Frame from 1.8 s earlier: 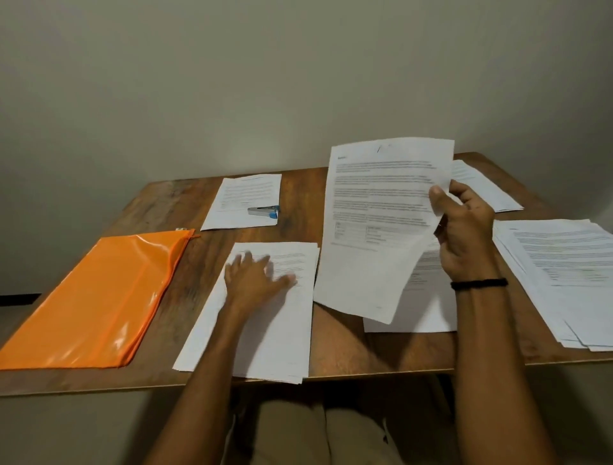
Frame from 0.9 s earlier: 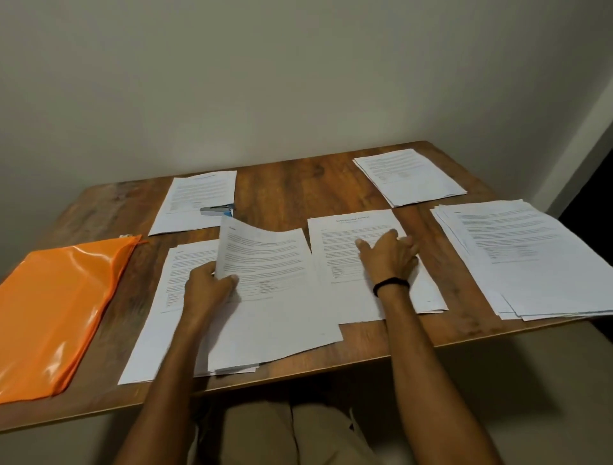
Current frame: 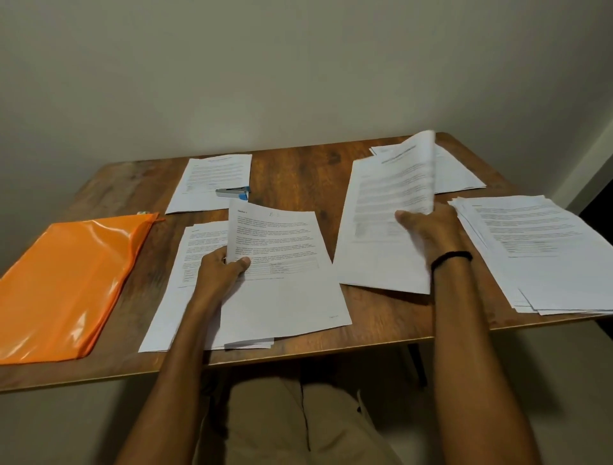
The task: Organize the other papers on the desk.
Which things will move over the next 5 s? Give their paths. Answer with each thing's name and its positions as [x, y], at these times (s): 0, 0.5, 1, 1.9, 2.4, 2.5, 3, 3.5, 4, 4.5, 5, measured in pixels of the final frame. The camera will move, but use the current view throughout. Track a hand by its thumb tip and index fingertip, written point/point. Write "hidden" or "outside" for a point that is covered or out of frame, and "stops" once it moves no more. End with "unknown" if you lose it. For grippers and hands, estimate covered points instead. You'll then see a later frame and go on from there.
stack of printed papers with title page: [388, 221] [342, 222] [280, 268] [352, 215] [299, 250] [296, 253] [340, 254] [280, 272] [277, 212] [339, 235] [390, 262]
single printed sheet: [280, 273] [284, 275] [282, 275] [277, 275] [239, 300] [237, 303] [254, 275] hidden hidden hidden hidden
left hand: [248, 256]/[243, 248] [247, 256]/[247, 249] [244, 249]/[247, 249] [242, 250]/[245, 245] [256, 255]/[243, 244] [256, 254]/[243, 243] [245, 249]/[241, 241] [243, 248]/[244, 243] [236, 207]/[228, 193] [300, 255]/[279, 228] [262, 256]/[247, 240]
right hand: [395, 218]/[400, 207] [341, 232]/[338, 229] [323, 248]/[325, 245] [389, 230]/[388, 232] [338, 244]/[342, 244] [330, 247]/[338, 243] [376, 237]/[384, 224] [318, 254]/[316, 231] [322, 209]/[333, 196] [382, 228]/[382, 216] [374, 242]/[390, 224]

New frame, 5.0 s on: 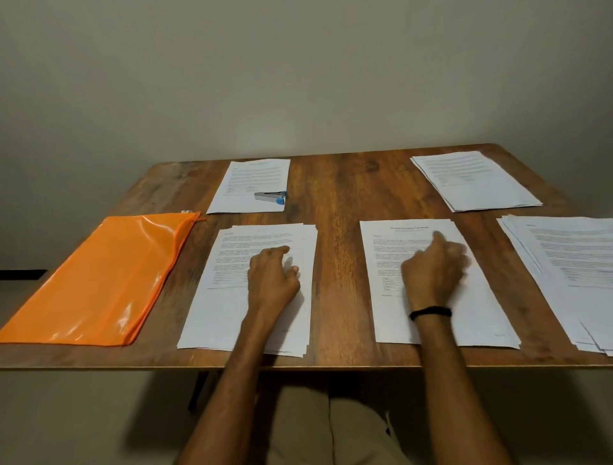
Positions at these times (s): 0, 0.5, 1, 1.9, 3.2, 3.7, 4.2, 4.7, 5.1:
loose pile of printed papers: [254, 286] [256, 289] [259, 292] [261, 293] [264, 292] [260, 292] [258, 290] [261, 292] [217, 295]
left hand: [298, 262]/[284, 245] [280, 262]/[274, 255] [252, 266]/[227, 247] [254, 263]/[222, 233] [258, 254]/[253, 263] [256, 243]/[249, 264] [256, 250]/[249, 274] [244, 239]/[247, 260] [266, 240]/[248, 248]
right hand: [415, 257]/[433, 240] [290, 268]/[303, 257] [290, 265]/[316, 244] [286, 259]/[301, 247] [289, 255]/[303, 240] [262, 245]/[257, 244] [280, 259]/[292, 240] [278, 247]/[285, 267] [371, 206]/[373, 227]

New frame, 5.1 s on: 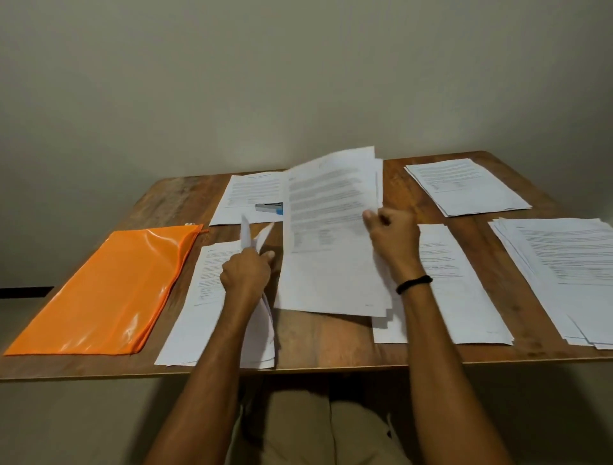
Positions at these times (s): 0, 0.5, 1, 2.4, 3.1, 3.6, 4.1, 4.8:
stack of printed papers with title page: [445, 283] [445, 283] [445, 283] [445, 283] [445, 283] [417, 280] [413, 282] [345, 273]
loose pile of printed papers: [222, 302] [236, 299] stops
few printed sheets: [330, 235] [350, 253] [327, 276] [317, 285] [311, 281] [306, 283] [296, 284] [273, 300]
left hand: [268, 248]/[250, 256] [252, 202]/[298, 225] [275, 253]/[272, 244] [277, 250]/[272, 236] [277, 266]/[271, 250] [275, 267]/[269, 251] [263, 269]/[257, 251] [269, 266]/[275, 260]
right hand: [366, 212]/[369, 232] [380, 221]/[386, 228] [407, 215]/[435, 198] [354, 255]/[368, 250] [413, 271]/[469, 269] [409, 272]/[461, 267] [441, 272]/[445, 269] [376, 266]/[373, 259]

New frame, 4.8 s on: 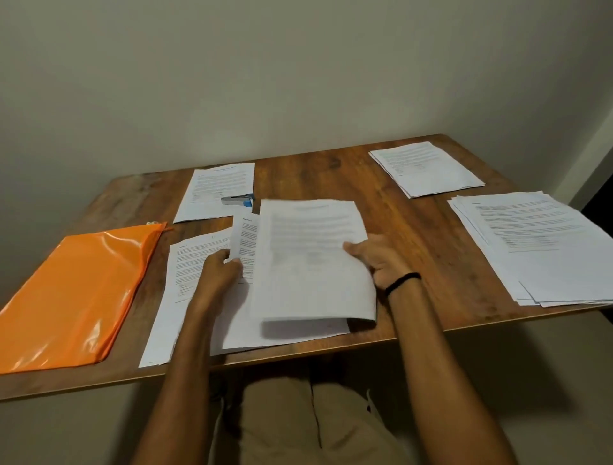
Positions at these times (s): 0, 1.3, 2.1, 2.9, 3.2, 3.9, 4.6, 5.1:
stack of printed papers with title page: [314, 259] [349, 240] [375, 263] stops
loose pile of printed papers: [187, 292] [187, 292] [197, 288] [190, 294] [183, 294] [191, 298] [187, 298] [168, 297]
left hand: [238, 259]/[243, 253] [308, 246]/[305, 234] [230, 262]/[227, 261] [207, 278]/[204, 247] [210, 260]/[217, 264] [206, 267]/[200, 270] [209, 275]/[207, 265] [226, 223]/[221, 226]
right hand: [343, 250]/[341, 243] [389, 230]/[394, 223] [244, 277]/[260, 269] [246, 276]/[271, 265] [224, 274]/[234, 259] [197, 285]/[226, 271] [240, 271]/[242, 286] [352, 198]/[354, 209]

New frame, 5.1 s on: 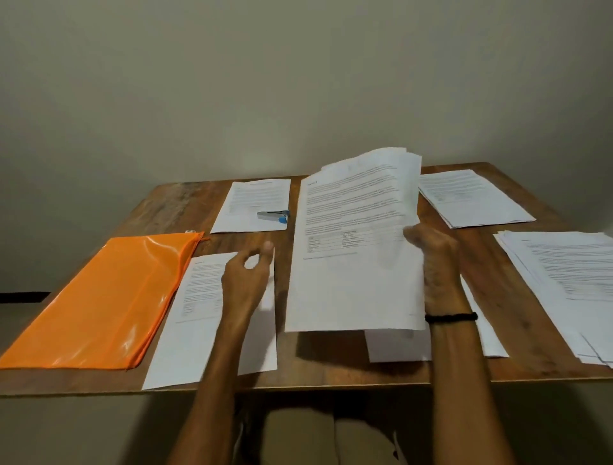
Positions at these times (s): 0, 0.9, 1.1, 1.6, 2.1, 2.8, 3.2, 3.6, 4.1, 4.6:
stack of printed papers with title page: [421, 337] [421, 337] [421, 337] [421, 337] [414, 299] [458, 230] [359, 306] [331, 277] [228, 307] [258, 310]
few printed sheets: [356, 244] [318, 256] [318, 254] [304, 294] [301, 301] [328, 304] hidden hidden hidden hidden
left hand: [269, 242]/[261, 243] [284, 264]/[268, 233] [284, 259]/[271, 234] [271, 277]/[269, 264] [273, 286]/[270, 270] [291, 293]/[292, 279] [304, 264]/[314, 278] [291, 257]/[295, 245] [200, 288]/[196, 283] [239, 306]/[207, 264]
right hand: [400, 228]/[399, 238] [368, 257]/[378, 245] [370, 248]/[376, 250] [420, 281]/[460, 289] [412, 284]/[442, 274] [478, 233]/[472, 222] [382, 289]/[387, 287] [361, 253]/[356, 248] [256, 283]/[263, 278] [268, 278]/[295, 270]

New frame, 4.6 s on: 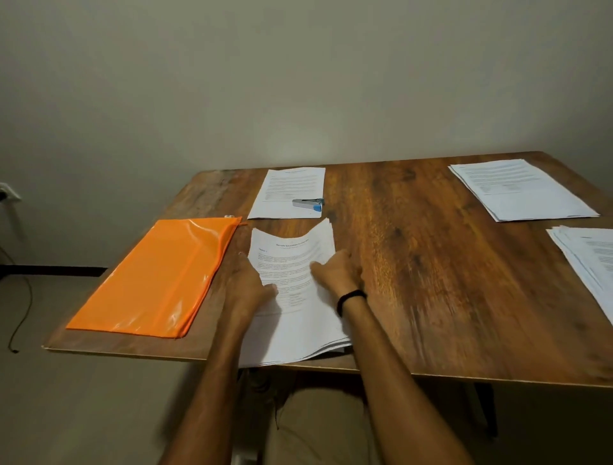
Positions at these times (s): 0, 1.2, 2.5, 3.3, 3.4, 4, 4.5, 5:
stack of printed papers with title page: [295, 292] [345, 209] [348, 213] [348, 211] [345, 207] [348, 207] [357, 256] [358, 265]
left hand: [275, 288]/[246, 247] [287, 220]/[280, 215] [289, 235]/[285, 224] [286, 237]/[287, 230] [284, 238]/[287, 229] [283, 244]/[284, 231] [293, 266]/[297, 263] [300, 276]/[311, 270]
right hand: [304, 264]/[329, 257] [373, 226]/[383, 218] [378, 236]/[384, 236] [382, 234]/[384, 238] [382, 233]/[384, 235] [387, 234]/[386, 235] [388, 254]/[383, 246] [384, 250]/[379, 243]

